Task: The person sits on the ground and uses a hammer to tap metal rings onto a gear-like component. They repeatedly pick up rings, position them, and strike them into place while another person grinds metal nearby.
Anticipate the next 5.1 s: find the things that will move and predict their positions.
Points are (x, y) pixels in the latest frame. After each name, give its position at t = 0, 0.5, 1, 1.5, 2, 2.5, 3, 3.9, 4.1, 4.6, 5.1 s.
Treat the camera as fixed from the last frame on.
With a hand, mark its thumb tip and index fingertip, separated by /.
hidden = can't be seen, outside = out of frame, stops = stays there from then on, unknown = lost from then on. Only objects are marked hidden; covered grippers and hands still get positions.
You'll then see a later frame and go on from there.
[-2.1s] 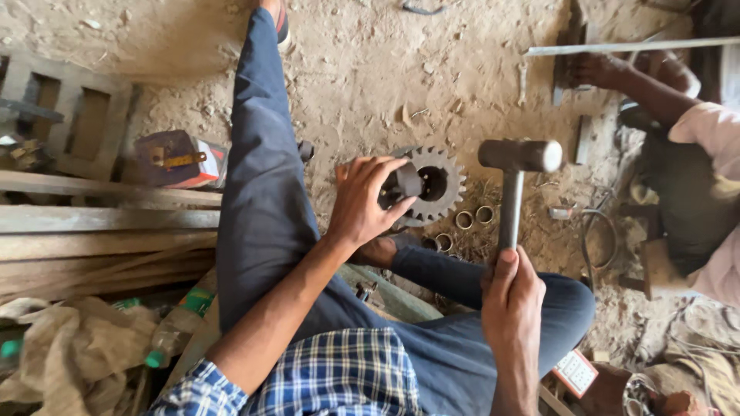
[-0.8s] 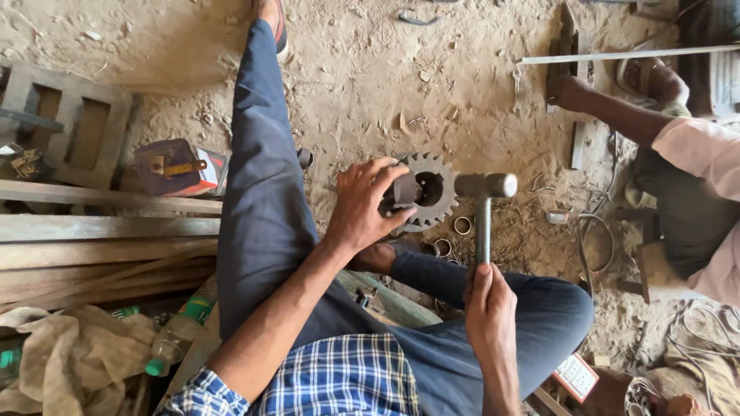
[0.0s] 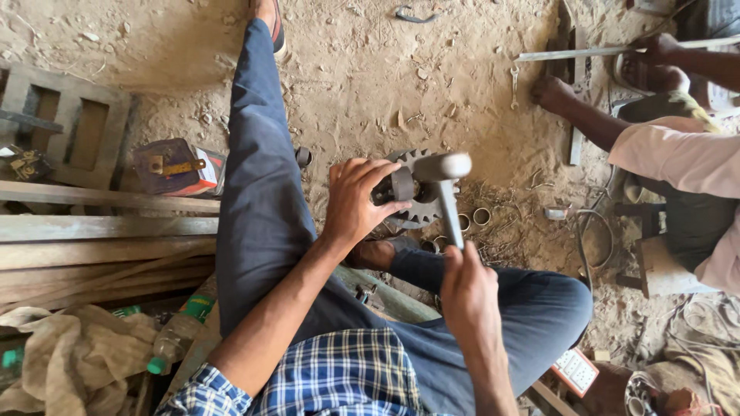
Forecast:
steel-handled hammer: (446, 191) (449, 210) (516, 199) (479, 195) (523, 201) (477, 194) (440, 216) (440, 212) (440, 213) (480, 204) (496, 201)
short metal ring: (398, 185) (400, 183) (401, 184) (398, 179) (396, 179) (391, 168) (376, 171) (402, 182) stops
left hand: (408, 208)/(396, 164) (409, 203)/(396, 162) (408, 204)/(395, 165) (410, 196)/(400, 158) (411, 199)/(395, 156) (383, 173)/(389, 149) (352, 169)/(389, 155) (412, 202)/(397, 162) (408, 206)/(401, 163) (405, 201)/(399, 165) (411, 198)/(399, 162)
right hand: (461, 247)/(454, 252) (463, 268)/(453, 280) (489, 261)/(474, 264) (484, 255)/(471, 275) (502, 268)/(480, 272) (475, 251)/(461, 273) (452, 264)/(446, 278) (451, 258)/(443, 276) (451, 259)/(443, 275) (467, 255)/(460, 266) (482, 259)/(468, 267)

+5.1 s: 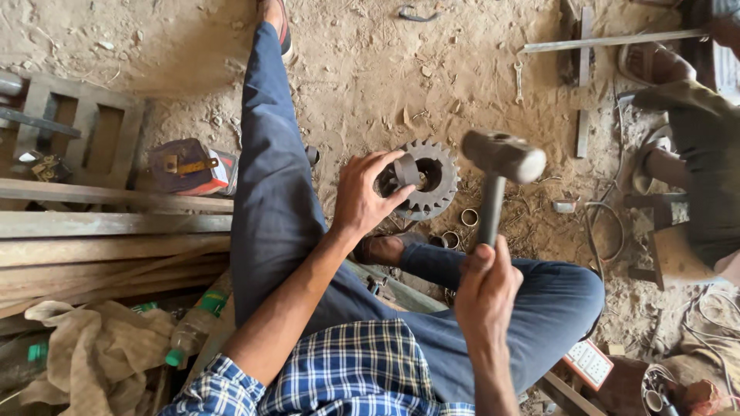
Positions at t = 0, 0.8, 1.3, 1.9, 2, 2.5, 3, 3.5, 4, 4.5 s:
steel-handled hammer: (495, 186) (431, 196) (431, 198) (437, 203) (442, 207) (450, 205) (474, 197) (488, 177) (485, 178) (471, 183)
short metal ring: (404, 171) (371, 168) (377, 156) (403, 178) (409, 179) (409, 175) (406, 174) (407, 176) (406, 178) (399, 180)
left hand: (411, 187)/(398, 151) (356, 153)/(386, 153) (386, 167)/(368, 142) (402, 186)/(401, 161) (410, 186)/(407, 161) (424, 191)/(413, 155) (420, 194)/(406, 155) (420, 191)/(405, 152) (419, 196)/(402, 159) (416, 195)/(398, 163)
right hand: (482, 244)/(469, 253) (441, 242)/(453, 238) (438, 245)/(449, 236) (450, 255)/(459, 264) (451, 259)/(458, 270) (455, 256)/(444, 271) (476, 256)/(462, 266) (494, 239)/(476, 259) (488, 246)/(469, 257) (481, 242)/(466, 264)

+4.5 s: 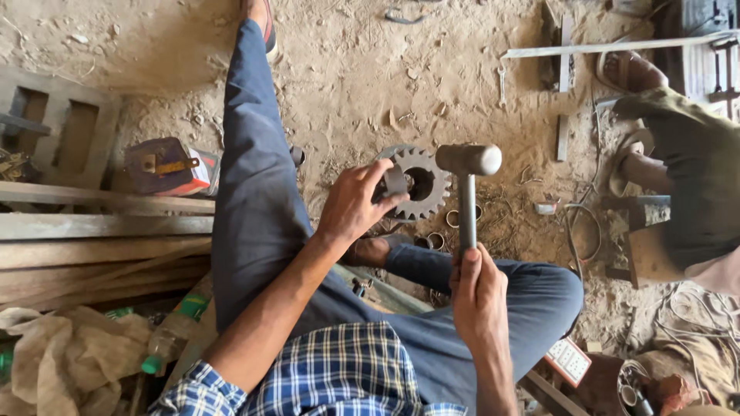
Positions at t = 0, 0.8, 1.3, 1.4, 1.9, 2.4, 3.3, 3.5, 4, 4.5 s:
steel-handled hammer: (467, 186) (441, 196) (457, 200) (468, 198) (474, 189) (455, 197) (478, 191) (470, 187) (443, 188) (490, 192)
left hand: (410, 197)/(392, 164) (405, 197)/(398, 154) (411, 198)/(402, 159) (409, 194)/(400, 159) (410, 194)/(397, 159) (413, 207)/(395, 149) (401, 198)/(399, 156) (402, 197)/(397, 158) (402, 198)/(399, 157) (404, 193)/(395, 152)
right hand: (477, 246)/(461, 268) (453, 246)/(443, 263) (472, 254)/(457, 271) (480, 256)/(464, 269) (476, 247)/(461, 268) (469, 252)/(457, 271) (486, 247)/(468, 269) (484, 243)/(469, 265) (472, 239)/(451, 259) (496, 252)/(465, 267)

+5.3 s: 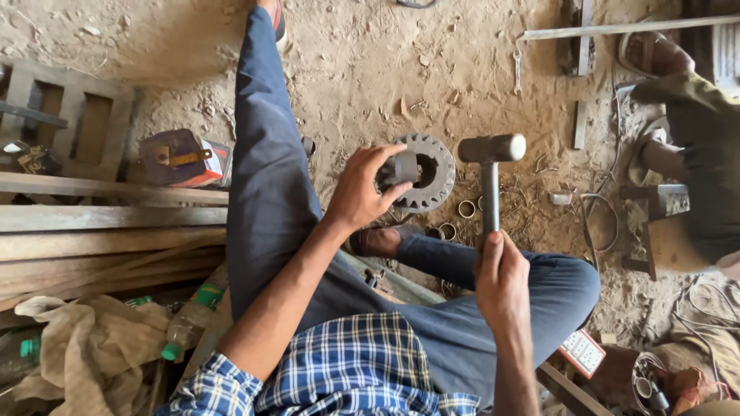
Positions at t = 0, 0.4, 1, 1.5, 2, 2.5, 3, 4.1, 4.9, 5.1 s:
steel-handled hammer: (490, 173) (431, 197) (431, 195) (432, 197) (431, 194) (461, 185) (458, 185) (431, 193) (421, 199) (418, 207)
short metal ring: (402, 168) (377, 156) (391, 148) (391, 151) (400, 162) (402, 170) (404, 172) (281, 117) hidden hidden
left hand: (413, 184)/(405, 144) (357, 147)/(387, 139) (381, 155)/(393, 128) (406, 174)/(393, 127) (419, 184)/(404, 142) (418, 187)/(404, 150) (416, 189)/(405, 152) (276, 128)/(260, 89) (230, 148)/(206, 129) (381, 190)/(369, 157)
right hand: (496, 232)/(482, 258) (445, 238)/(452, 239) (440, 241)/(451, 235) (442, 239)/(449, 237) (441, 240)/(447, 238) (469, 244)/(464, 257) (465, 240)/(464, 248) (436, 240)/(442, 242) (428, 250)/(441, 244) (420, 257)/(435, 235)

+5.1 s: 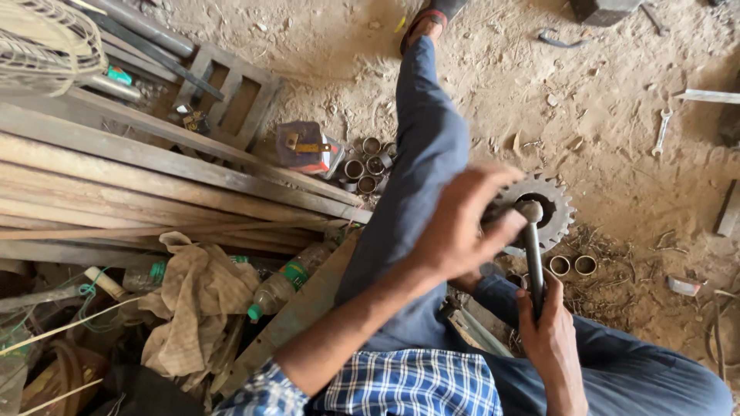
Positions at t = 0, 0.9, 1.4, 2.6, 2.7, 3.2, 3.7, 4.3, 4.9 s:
steel-handled hammer: (532, 239) (587, 244) (564, 217) (548, 195) (552, 199) (553, 217) (543, 241) stops
curled metal shaving: hidden hidden hidden hidden hidden (619, 236) (546, 212) (517, 202) (514, 210)
left hand: (520, 214)/(517, 179) (549, 248)/(577, 182) (529, 226)/(537, 157) (520, 216)/(530, 152) (521, 221)/(530, 156) (527, 229)/(533, 161) (544, 224)/(551, 202) (515, 196)/(524, 194) (520, 217)/(511, 208)
right hand: (522, 291)/(544, 274) (677, 281)/(673, 273) (583, 254)/(585, 248) (534, 286)/(534, 283) (553, 282)/(556, 279) (623, 238)/(636, 234) (551, 234)/(564, 212) (547, 232)/(557, 217) (522, 236)/(546, 212)

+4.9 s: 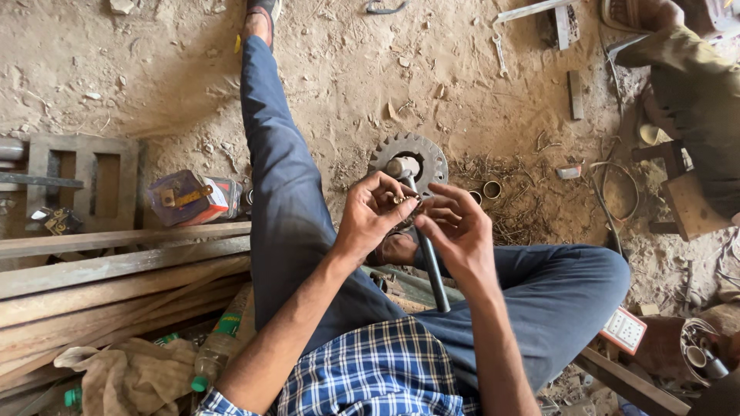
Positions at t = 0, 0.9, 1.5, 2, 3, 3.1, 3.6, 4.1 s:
left hand: (413, 202)/(402, 197) (417, 211)/(411, 187) (425, 219)/(419, 196) (419, 211)/(418, 201) (420, 213)/(415, 201) (422, 214)/(417, 200) (422, 218)/(418, 193) (420, 214)/(417, 190)
right hand: (419, 221)/(431, 189) (426, 217)/(429, 207) (434, 215)/(436, 213) (428, 217)/(424, 216) (452, 219)/(446, 209) (444, 224)/(443, 207) (434, 222)/(436, 197) (441, 219)/(445, 197)

